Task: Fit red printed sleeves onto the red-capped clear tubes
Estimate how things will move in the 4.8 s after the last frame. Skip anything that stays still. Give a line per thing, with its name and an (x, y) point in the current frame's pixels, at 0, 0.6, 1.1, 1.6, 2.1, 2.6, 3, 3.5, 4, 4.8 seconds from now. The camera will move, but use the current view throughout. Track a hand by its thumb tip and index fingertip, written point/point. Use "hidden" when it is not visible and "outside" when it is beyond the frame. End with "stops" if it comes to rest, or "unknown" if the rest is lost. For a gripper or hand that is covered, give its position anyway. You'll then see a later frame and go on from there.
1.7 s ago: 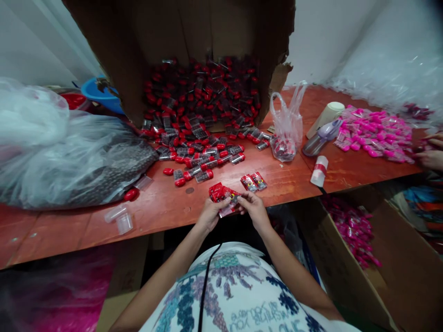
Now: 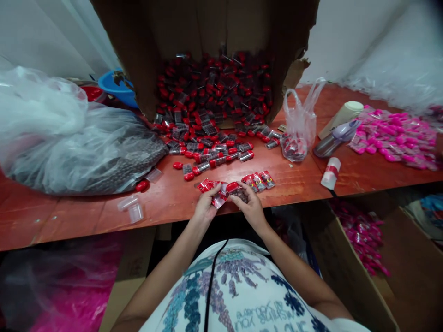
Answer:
bunch of red printed sleeves: (211, 188) (213, 188) (214, 186) (218, 185) (215, 185) (226, 189) (222, 190) (209, 189) (205, 190) (210, 186)
red-capped clear tube: (236, 192) (239, 193) (240, 193) (244, 195) (242, 195) (243, 192) (249, 183) stops
red-capped clear tube: (246, 157) (246, 157) (246, 157) (246, 157) (246, 157) (246, 157) (246, 157) (244, 158) (240, 167) (238, 190)
left hand: (221, 185)/(219, 184) (227, 186)/(224, 185) (231, 188)/(225, 184) (235, 191)/(230, 183) (233, 192)/(229, 187) (240, 196)/(239, 192) (232, 195)/(231, 190) (219, 189)/(216, 185) (213, 184)/(211, 183) (223, 184)/(219, 182)
right hand: (234, 197)/(236, 183) (235, 200)/(239, 185) (237, 199)/(239, 187) (238, 198)/(239, 192) (239, 201)/(239, 188) (242, 198)/(243, 188) (248, 191)/(248, 184) (243, 159)/(243, 156) (238, 172)/(238, 162) (231, 197)/(236, 181)

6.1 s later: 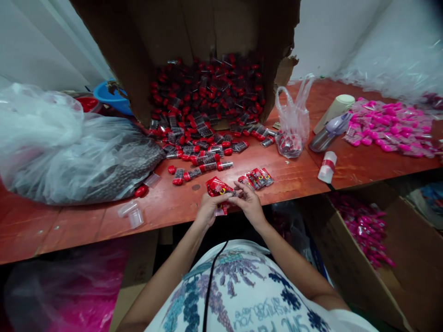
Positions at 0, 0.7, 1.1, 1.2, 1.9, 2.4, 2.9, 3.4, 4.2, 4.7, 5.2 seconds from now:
bunch of red printed sleeves: (217, 188) (216, 191) (203, 191) (200, 192) (196, 194) (203, 190) (202, 189) (204, 188) (209, 188) (207, 189) (218, 189)
red-capped clear tube: (232, 192) (245, 184) stops
red-capped clear tube: (225, 166) (225, 166) (225, 166) (225, 166) (227, 188) (229, 197) (226, 194) (231, 196) (230, 196) (227, 191) (234, 190)
left hand: (231, 194)/(229, 191) (225, 191)/(224, 185) (216, 193)/(213, 188) (214, 193)/(211, 188) (207, 188)/(203, 189) (216, 186)/(211, 186) (222, 190)/(215, 187) (224, 192)/(217, 182) (228, 194)/(222, 191) (226, 192)/(223, 189) (234, 193)/(233, 190)
right hand: (231, 198)/(234, 183) (241, 190)/(242, 183) (223, 191)/(216, 184) (222, 185)/(215, 180) (227, 194)/(223, 187) (228, 202)/(222, 193) (231, 202)/(224, 190) (233, 203)/(226, 192) (232, 202)/(231, 195) (233, 201)/(233, 189) (239, 197)/(241, 188)

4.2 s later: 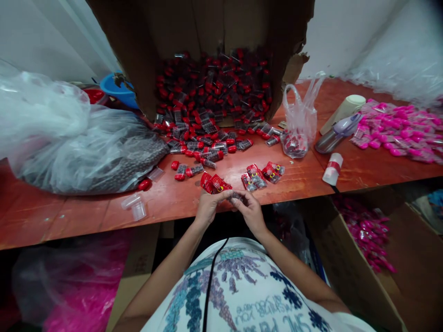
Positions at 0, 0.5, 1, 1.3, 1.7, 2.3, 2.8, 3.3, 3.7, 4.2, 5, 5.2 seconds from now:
bunch of red printed sleeves: (212, 184) (210, 185) (221, 186) (233, 181) (273, 184) (291, 196) (232, 198) (176, 203) (169, 208) (190, 191) (192, 184) (195, 182)
red-capped tube with printed sleeve: (276, 169) (276, 169) (276, 169) (277, 165) (294, 186) hidden hidden hidden hidden hidden hidden hidden
red-capped tube with printed sleeve: (270, 174) (270, 174) (270, 174) (271, 168) (288, 187) hidden hidden hidden hidden hidden hidden hidden
red-capped tube with printed sleeve: (257, 176) (257, 176) (257, 176) (257, 176) (283, 190) hidden hidden hidden hidden hidden hidden hidden
red-capped clear tube: (251, 180) (251, 180) (251, 180) (251, 180) (280, 193) hidden hidden hidden hidden hidden hidden hidden
red-capped clear tube: (247, 183) (247, 183) (247, 183) (247, 183) (276, 194) hidden hidden hidden hidden hidden hidden hidden
red-capped clear tube: (233, 194) (230, 188) (238, 188) (270, 169) (291, 185) hidden hidden hidden hidden hidden hidden hidden
red-capped clear tube: (195, 170) (195, 170) (195, 170) (195, 170) (195, 170) (195, 170) (195, 170) (192, 172) (195, 177) (227, 176) (228, 178) (223, 185)
red-capped clear tube: (181, 172) (181, 172) (181, 172) (181, 172) (181, 172) (181, 172) (181, 172) (181, 172) (189, 182) (222, 181) (224, 187) (224, 187)
left hand: (231, 191)/(225, 189) (229, 189)/(226, 186) (236, 191)/(235, 188) (244, 184)/(239, 182) (285, 194)/(277, 186) (305, 209)/(302, 198) (248, 205)/(245, 200) (189, 202)/(185, 199) (183, 205)/(180, 204) (201, 186)/(196, 185) (200, 180)/(197, 179) (204, 177)/(201, 177)
right hand: (235, 200)/(233, 193) (236, 198)/(236, 186) (241, 195)/(244, 186) (263, 169)/(269, 157) (287, 192)/(290, 177) (322, 226)/(320, 222) (250, 209)/(250, 201) (190, 189)/(184, 178) (189, 187)/(183, 178) (230, 178)/(221, 170) (227, 175)/(223, 176) (224, 181)/(219, 184)

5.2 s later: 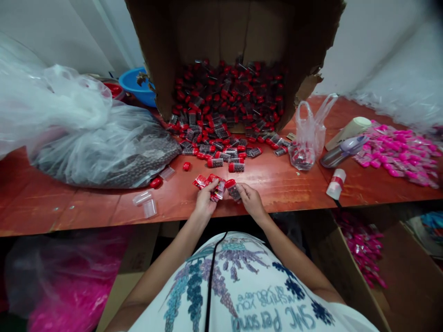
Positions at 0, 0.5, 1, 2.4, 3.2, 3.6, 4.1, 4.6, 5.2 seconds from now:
bunch of red printed sleeves: (209, 184) (212, 180) (216, 176) (220, 181) (224, 183) (221, 187) (216, 191) (211, 188) (211, 186)
red-capped clear tube: (233, 190) (233, 191) (235, 187) (238, 192) (240, 190) (265, 182) stops
left hand: (218, 181)/(215, 180) (227, 181)/(222, 178) (237, 186)/(231, 179) (236, 188)/(232, 186) (240, 193)/(237, 189) (236, 194)/(232, 187) (229, 194)/(225, 193) (221, 186)/(218, 186) (224, 185)/(219, 185)
right hand: (239, 187)/(232, 189) (239, 188)/(232, 187) (243, 184)/(237, 184) (240, 200)/(236, 187) (242, 196)/(240, 191) (257, 191)/(259, 182) (236, 196)/(232, 187) stops

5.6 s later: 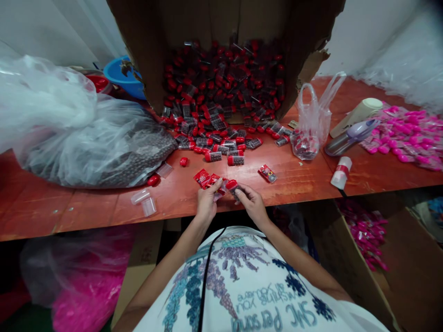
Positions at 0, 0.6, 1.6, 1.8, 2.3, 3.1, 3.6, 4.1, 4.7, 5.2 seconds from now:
bunch of red printed sleeves: (208, 181) (214, 178) (220, 181) (221, 181) (221, 183) (206, 185) (207, 184) (208, 181) (210, 179) (213, 178)
red-capped clear tube: (234, 189) (234, 188) (239, 187) (236, 188) (262, 177) stops
red-capped clear tube: (235, 160) (235, 160) (235, 160) (235, 160) (235, 160) (234, 160) (235, 184) (233, 188) stops
left hand: (223, 180)/(218, 180) (231, 188)/(227, 184) (236, 191)/(233, 185) (239, 192)/(235, 187) (234, 188)/(231, 183) (217, 181)/(212, 182) (216, 177)/(212, 179) (223, 177)/(219, 179) (229, 186)/(222, 179) (231, 189)/(225, 179)
right hand: (237, 193)/(233, 184) (236, 194)/(232, 184) (240, 196)/(239, 181) (239, 196)/(237, 181) (262, 183)/(264, 174) (235, 167)/(232, 158) (241, 183)/(234, 183) (239, 189)/(232, 186) (238, 190)/(232, 185) (241, 188)/(235, 187)

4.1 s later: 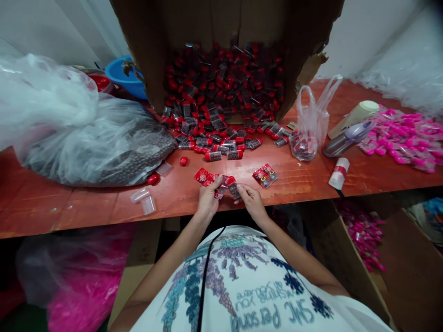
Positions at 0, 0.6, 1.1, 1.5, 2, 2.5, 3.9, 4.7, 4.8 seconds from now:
bunch of red printed sleeves: (208, 180) (210, 178) (213, 177) stops
left hand: (223, 176)/(219, 178) (229, 185)/(222, 178) (231, 188)/(225, 178) (231, 185)/(227, 183) (234, 187)/(230, 182) (232, 186)/(227, 181) (228, 188)/(223, 182) stops
right hand: (239, 187)/(232, 185) (238, 189)/(231, 184) (240, 187)/(234, 186) (241, 187)/(236, 185) (244, 184)/(237, 184) (238, 192)/(238, 183) (238, 193)/(237, 186) (236, 196)/(235, 188) (235, 197)/(235, 189)

